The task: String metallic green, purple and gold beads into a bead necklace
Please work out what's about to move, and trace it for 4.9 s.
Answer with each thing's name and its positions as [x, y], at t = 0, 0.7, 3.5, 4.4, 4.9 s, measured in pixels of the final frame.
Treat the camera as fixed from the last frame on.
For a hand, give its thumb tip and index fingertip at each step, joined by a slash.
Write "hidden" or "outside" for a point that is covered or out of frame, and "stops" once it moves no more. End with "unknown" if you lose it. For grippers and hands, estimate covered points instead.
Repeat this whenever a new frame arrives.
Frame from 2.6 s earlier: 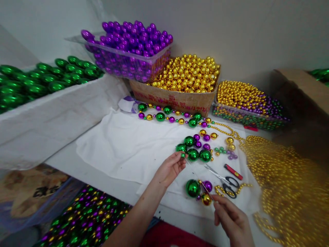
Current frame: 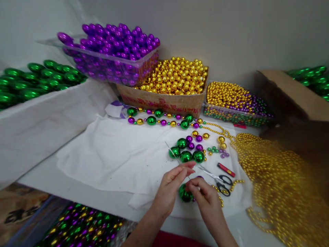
long beading needle: [176, 158] [219, 173] hidden [183, 181] [186, 177]
medium gold bead: [223, 146] hidden [164, 164] [175, 172] [177, 170]
left hand: [186, 170]/[193, 173] [225, 146]/[229, 145] [165, 164]/[169, 159] [171, 167]/[176, 170] [172, 165]/[177, 169]
right hand: [191, 185]/[187, 187] [222, 190]/[215, 187] unknown

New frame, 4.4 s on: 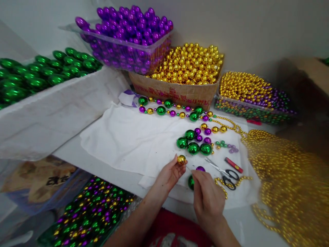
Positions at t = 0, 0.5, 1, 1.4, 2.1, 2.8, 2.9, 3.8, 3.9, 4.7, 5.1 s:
long beading needle: [189, 169] [192, 165] [190, 166] [190, 167] [174, 152] [181, 150] [210, 153] [217, 155] [224, 160] [208, 81] [194, 124]
partly strung bead necklace: [192, 183] [192, 183] [192, 183] [192, 183] [192, 183] [192, 183] [192, 183] [192, 183] [192, 183] [189, 187] [177, 190]
medium gold bead: [181, 160] [183, 159] [182, 160] [183, 160] [187, 162] [210, 180] [215, 183] [222, 183] [222, 183] hidden hidden
small purple bead: hidden hidden hidden hidden hidden [237, 150] [237, 150] [200, 149] [189, 150] [189, 204] [173, 172]
left hand: [178, 156]/[182, 159] [178, 153]/[183, 158] [178, 154]/[183, 159] [179, 155]/[184, 159] [183, 159]/[186, 155] [193, 159]/[198, 159] [210, 160]/[215, 156] [199, 148]/[202, 148] [188, 149]/[191, 149] [192, 203]/[201, 200] [175, 169]/[177, 171]
right hand: [197, 183]/[191, 174] [197, 176]/[193, 169] [196, 177]/[191, 171] [196, 177]/[191, 171] [195, 171]/[190, 171] [206, 171]/[201, 176] [225, 172]/[218, 173] [229, 182]/[220, 175] [228, 177]/[220, 170] [207, 135]/[202, 133] [199, 145]/[197, 144]

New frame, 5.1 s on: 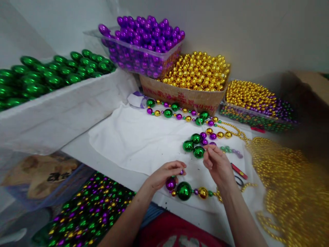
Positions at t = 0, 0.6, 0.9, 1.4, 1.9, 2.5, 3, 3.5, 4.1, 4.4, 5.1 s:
long beading needle: [204, 127] outside [260, 151] [208, 157] [204, 169] [201, 169] [198, 166] [206, 170] [218, 164] [222, 159] [228, 162]
partly strung bead necklace: [184, 191] [185, 194] [183, 189] [178, 189] [177, 191] stops
medium gold bead: hidden [197, 185] [192, 166] [190, 158] [191, 168] stops
small purple bead: [182, 172] [181, 170] [181, 169] [182, 156] [183, 149] [182, 149] [185, 150] [192, 163] [202, 179] stops
left hand: [183, 169]/[185, 172] [182, 191]/[190, 198] [183, 169]/[188, 172] [191, 157]/[191, 157] [183, 149]/[185, 146] [182, 149]/[183, 148] [186, 152]/[187, 150] [205, 165]/[205, 170] [205, 161]/[205, 158] [187, 148]/[187, 148] [218, 158]/[218, 145]
right hand: [208, 147]/[206, 146] [299, 167]/[306, 173] [288, 160]/[288, 160] [224, 165]/[217, 163] [219, 184]/[212, 180] [219, 187]/[212, 183] [212, 181]/[205, 178] [207, 178]/[204, 172] [227, 176]/[222, 175] [232, 174]/[227, 174] [239, 179]/[231, 178]

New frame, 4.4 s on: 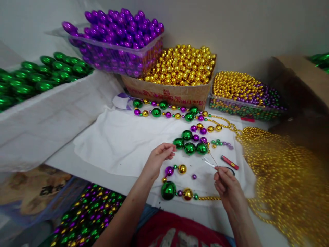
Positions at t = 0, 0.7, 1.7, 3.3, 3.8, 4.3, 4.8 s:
long beading needle: [211, 156] [218, 158] [192, 171] hidden [180, 161] [175, 158] [174, 158]
large green bead: [190, 148] hidden [166, 151] [176, 159] [173, 156] [172, 155] [170, 154]
large green bead: [202, 148] [203, 147] [189, 156] stops
left hand: [174, 149]/[175, 148] [208, 155]/[207, 142] [160, 148]/[165, 149] [169, 160]/[174, 150] [167, 154]/[173, 154] [167, 152]/[173, 153] [165, 151]/[171, 151]
right hand: [221, 170]/[217, 169] [228, 174]/[221, 174] [210, 186]/[205, 182] unknown

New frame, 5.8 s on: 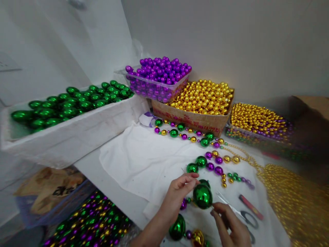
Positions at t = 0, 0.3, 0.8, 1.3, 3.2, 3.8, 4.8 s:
long beading needle: [211, 204] [207, 185] [239, 205] outside [215, 185] [215, 202] [217, 206]
partly strung bead necklace: [177, 227] [177, 227] [177, 227] [184, 230] [190, 242] stops
large green bead: [203, 196] [222, 218] [218, 219] [210, 211] [196, 201] stops
small gold bead: [225, 185] [225, 185] [225, 185] [225, 185] [193, 173] [195, 176] [210, 193]
left hand: [195, 180]/[198, 185] [213, 190]/[216, 196] [237, 244]/[241, 216] [223, 235]/[218, 209] [194, 174]/[195, 171] [194, 175]/[195, 175] [209, 189]/[208, 189]
right hand: [215, 211]/[213, 206] [222, 218]/[218, 201] [264, 216]/[252, 216] [304, 222]/[296, 221] [232, 222]/[229, 211] [238, 235]/[229, 225] [221, 216]/[218, 207]

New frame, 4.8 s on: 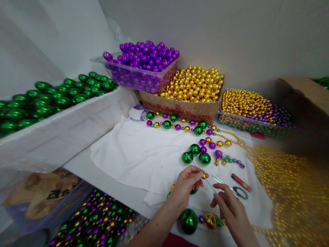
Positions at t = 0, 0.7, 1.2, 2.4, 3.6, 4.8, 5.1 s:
long beading needle: [211, 187] [210, 178] [240, 175] [206, 181] [198, 178] [196, 178] [196, 175]
small gold bead: [204, 176] [204, 187] [205, 194] stops
medium purple bead: [218, 154] [218, 154] hidden [189, 157] [186, 159] [182, 160] [183, 163]
left hand: [203, 173]/[202, 174] [214, 179]/[213, 180] [229, 169]/[229, 161] [187, 157]/[188, 153] [186, 159]/[185, 154] [180, 160]/[181, 156] [180, 160]/[183, 161]
right hand: [215, 195]/[212, 188] [215, 193]/[212, 190] [243, 191]/[238, 191] [225, 207]/[216, 200] [212, 199]/[203, 193] [205, 196]/[203, 192] [206, 185]/[205, 186]

